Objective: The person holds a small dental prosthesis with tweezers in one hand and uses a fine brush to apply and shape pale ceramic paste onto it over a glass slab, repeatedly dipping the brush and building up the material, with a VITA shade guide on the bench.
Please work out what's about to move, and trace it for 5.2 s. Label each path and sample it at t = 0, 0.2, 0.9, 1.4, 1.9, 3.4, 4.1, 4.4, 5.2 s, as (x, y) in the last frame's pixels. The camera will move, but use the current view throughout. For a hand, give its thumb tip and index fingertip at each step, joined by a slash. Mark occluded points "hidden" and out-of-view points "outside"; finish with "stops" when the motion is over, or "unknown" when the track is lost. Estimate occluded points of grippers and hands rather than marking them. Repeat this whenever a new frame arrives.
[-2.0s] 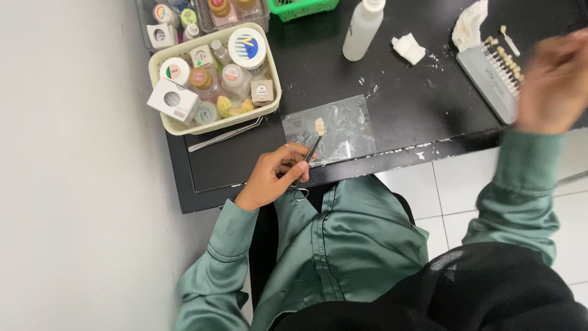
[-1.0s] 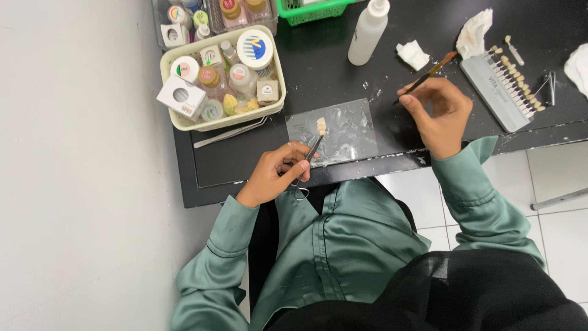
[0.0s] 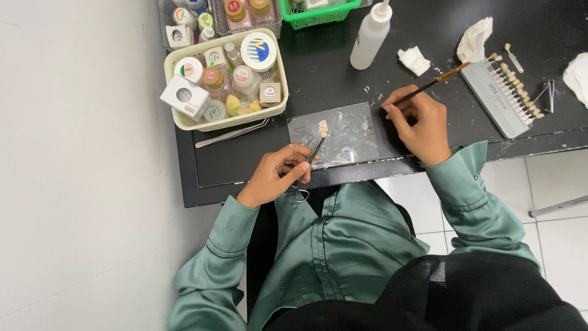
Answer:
black-handled fine brush: (425, 87) (427, 86) (428, 88) (428, 88) (424, 93) (413, 61) (422, 49) (415, 52) (421, 47)
metal ring-handled forceps: (309, 164) (309, 162) (313, 159) (314, 157) (315, 157) (302, 129) (311, 120) stops
small pale dental prosthesis: (323, 128) (325, 126) (328, 123) (330, 121) (330, 121) (312, 94) (326, 85) stops
left hand: (306, 166)/(312, 159) (308, 165)/(313, 158) (311, 162)/(316, 155) (313, 159)/(318, 154) (314, 159)/(319, 153) (301, 130)/(307, 124) (311, 122)/(317, 117) stops
right hand: (390, 106)/(391, 103) (389, 104)/(392, 101) (393, 102)/(393, 98) (394, 101)/(393, 96) (394, 103)/(392, 98) (388, 72)/(389, 63) (390, 65)/(392, 56) (388, 69)/(386, 61) (383, 67)/(391, 63)

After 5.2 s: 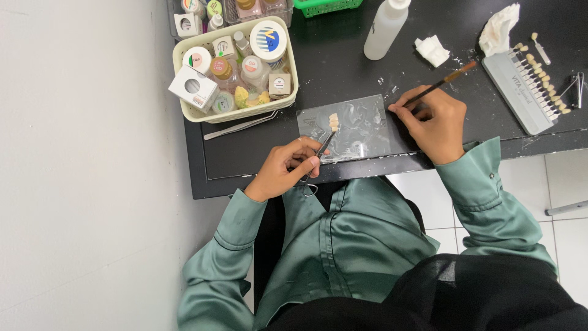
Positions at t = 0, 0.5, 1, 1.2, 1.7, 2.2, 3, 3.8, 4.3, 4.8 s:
black-handled fine brush: (434, 87) (434, 89) (433, 88) (432, 87) (432, 88) (433, 87) (434, 87) (434, 81) (452, 79) (429, 77)
right hand: (392, 105)/(401, 102) (392, 107)/(401, 103) (392, 107)/(401, 103) (393, 105)/(402, 102) (392, 105)/(402, 101) (392, 106)/(402, 102) (394, 105)/(403, 100) (394, 105)/(402, 101) (396, 101)/(411, 95) (384, 102)/(394, 98)

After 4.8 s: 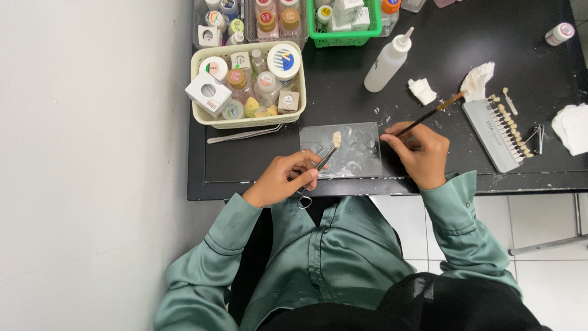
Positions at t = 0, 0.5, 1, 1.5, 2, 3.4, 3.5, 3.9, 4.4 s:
black-handled fine brush: (424, 118) (412, 145) (399, 173) (387, 165) (385, 163) (397, 110) (392, 115) (410, 121) (409, 122)
right hand: (385, 133)/(394, 132) (398, 125)/(392, 114) (390, 130)/(386, 119) (389, 132)/(386, 122) (388, 130)/(384, 122) (418, 122)/(415, 119) (414, 125)/(414, 121) (437, 114)/(432, 120) (433, 114)/(427, 120)

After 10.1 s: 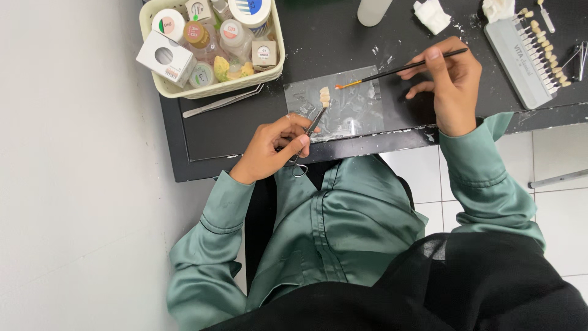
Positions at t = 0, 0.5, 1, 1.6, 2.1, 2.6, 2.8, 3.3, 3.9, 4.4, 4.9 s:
black-handled fine brush: (402, 68) (411, 72) (396, 78) (393, 81) (393, 80) (391, 83) (391, 83) (392, 83) (392, 84) (394, 82) (396, 81)
right hand: (431, 50)/(425, 61) (447, 54)/(442, 63) (422, 70)/(433, 67) (418, 74)/(430, 70) (416, 76)/(431, 73) (415, 78)/(431, 76) (414, 79)/(430, 76) (415, 78)/(431, 72) (415, 78)/(430, 72) (419, 75)/(435, 69) (420, 77)/(434, 69)

